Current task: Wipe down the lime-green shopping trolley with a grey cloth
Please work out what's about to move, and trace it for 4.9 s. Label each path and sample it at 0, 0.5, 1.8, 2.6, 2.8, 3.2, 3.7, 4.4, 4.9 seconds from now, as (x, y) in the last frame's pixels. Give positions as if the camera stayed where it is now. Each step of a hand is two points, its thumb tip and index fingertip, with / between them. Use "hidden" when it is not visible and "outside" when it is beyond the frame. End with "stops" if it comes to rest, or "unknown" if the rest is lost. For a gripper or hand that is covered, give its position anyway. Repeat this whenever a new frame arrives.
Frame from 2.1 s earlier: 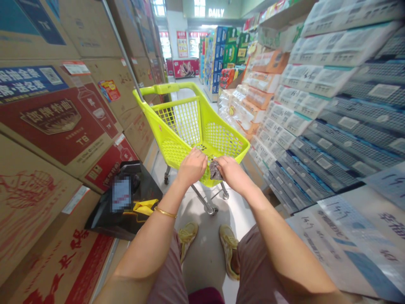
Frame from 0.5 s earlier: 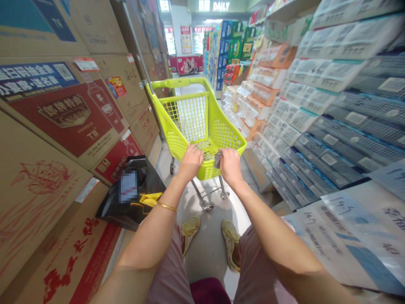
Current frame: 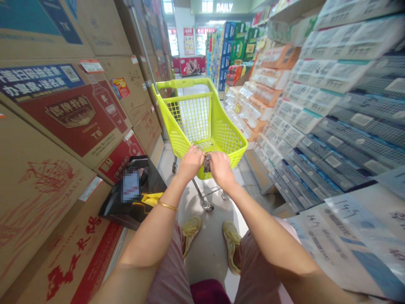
lime-green shopping trolley: (201, 128) (201, 129) (212, 129) (213, 128) (212, 129) (209, 129) (207, 129) (201, 135) (204, 133)
grey cloth: (208, 163) (223, 158) (220, 160) (219, 161) (228, 159) (209, 164) (210, 160) (202, 177) (205, 174)
left hand: (204, 154)/(204, 157) (211, 160)/(209, 162) (209, 159)/(206, 161) (211, 159)/(208, 162) (211, 159)/(209, 162) (207, 161)/(206, 162) (204, 163)/(206, 164) (189, 174)/(188, 168) (198, 175)/(199, 177)
right hand: (211, 160)/(207, 155) (225, 154)/(222, 152) (223, 159)/(220, 153) (223, 160)/(220, 153) (232, 157)/(228, 152) (214, 164)/(209, 157) (212, 167)/(205, 164) (205, 182)/(199, 181) (209, 179)/(202, 177)

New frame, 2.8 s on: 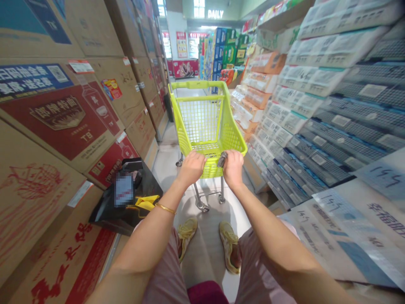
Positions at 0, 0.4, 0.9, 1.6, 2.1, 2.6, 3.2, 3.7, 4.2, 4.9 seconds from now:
lime-green shopping trolley: (206, 130) (203, 130) (202, 131) (196, 136) (198, 134) (201, 132) stops
grey cloth: (222, 160) (204, 165) (204, 161) (197, 177) (201, 175) (198, 171) (200, 179) (198, 172) (201, 179) (201, 178)
left hand: (206, 160)/(204, 163) (202, 162)/(201, 163) (199, 164)/(201, 165) (184, 175)/(184, 170) (194, 176)/(194, 178) (192, 174)/(194, 175) (194, 172)/(195, 176) stops
right hand: (226, 158)/(222, 152) (209, 165)/(203, 158) (207, 168)/(200, 164) (200, 183)/(194, 182) (204, 180)/(198, 177) (200, 177)/(194, 175) (201, 185)/(199, 184) (200, 177)/(196, 175) (200, 185)/(198, 183) (201, 186)/(199, 185)

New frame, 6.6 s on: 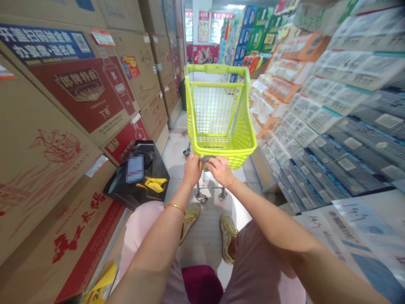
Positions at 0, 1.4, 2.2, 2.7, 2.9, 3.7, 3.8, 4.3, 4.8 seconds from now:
grey cloth: (206, 160) (213, 154) (209, 162) (209, 161) (210, 170) (208, 158) stops
left hand: (201, 159)/(202, 163) (208, 162)/(210, 163) (204, 160)/(204, 163) stops
right hand: (208, 167)/(204, 165) (215, 159)/(209, 157) (210, 167)/(207, 165) (210, 167)/(206, 165) (210, 175)/(207, 172) (209, 165)/(205, 164) (209, 168)/(206, 166) (211, 161)/(206, 160) (208, 168)/(206, 167)

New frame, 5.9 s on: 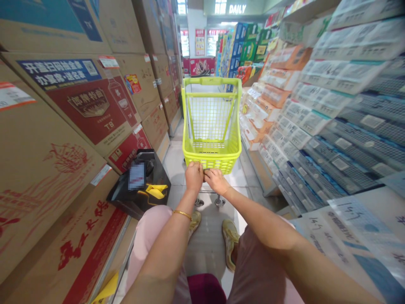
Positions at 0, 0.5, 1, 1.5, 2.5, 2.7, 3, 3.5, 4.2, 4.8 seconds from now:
grey cloth: (206, 174) (204, 166) (204, 172) (209, 162) (210, 173) (207, 169) (207, 161) (207, 174) (206, 162) (207, 170)
right hand: (204, 177)/(202, 176) (208, 168)/(204, 167) (206, 177)/(204, 175) (214, 164)/(208, 162) (211, 175)/(208, 174) (208, 172)/(205, 172) (208, 164)/(205, 162) (207, 177)/(206, 176) (209, 166)/(205, 164) (208, 173)/(205, 171)

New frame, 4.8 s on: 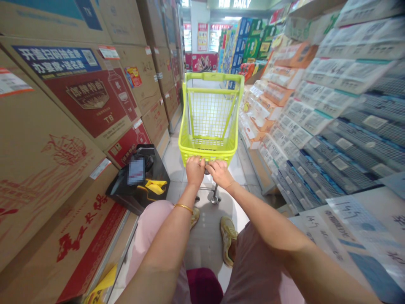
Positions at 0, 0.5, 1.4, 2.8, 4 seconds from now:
grey cloth: (208, 167) (207, 162) (216, 154) (210, 157) (213, 159)
left hand: (203, 158)/(203, 161) (202, 159)/(203, 161) (210, 166)/(209, 164) (203, 166)/(204, 167) (207, 166)/(208, 169)
right hand: (208, 170)/(205, 168) (209, 168)/(205, 166) (221, 158)/(214, 154) (211, 160)/(207, 158) (216, 162)/(211, 161)

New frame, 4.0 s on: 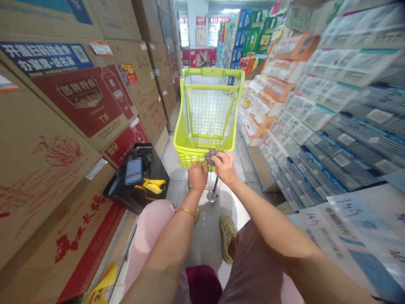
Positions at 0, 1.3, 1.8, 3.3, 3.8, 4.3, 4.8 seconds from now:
grey cloth: (211, 157) (212, 171) (219, 154) (213, 171) (214, 158) (213, 164) (218, 150)
left hand: (205, 164)/(205, 168) (206, 164)/(205, 168) (215, 163)/(213, 162) (211, 160)/(209, 160) (208, 163)/(209, 160) (206, 164)/(210, 158) (206, 151)/(206, 153)
right hand: (214, 160)/(209, 159) (214, 175)/(211, 173) (223, 157)/(216, 153) (215, 174)/(212, 173) (218, 160)/(212, 157) (216, 168)/(211, 167) (226, 154)/(217, 149)

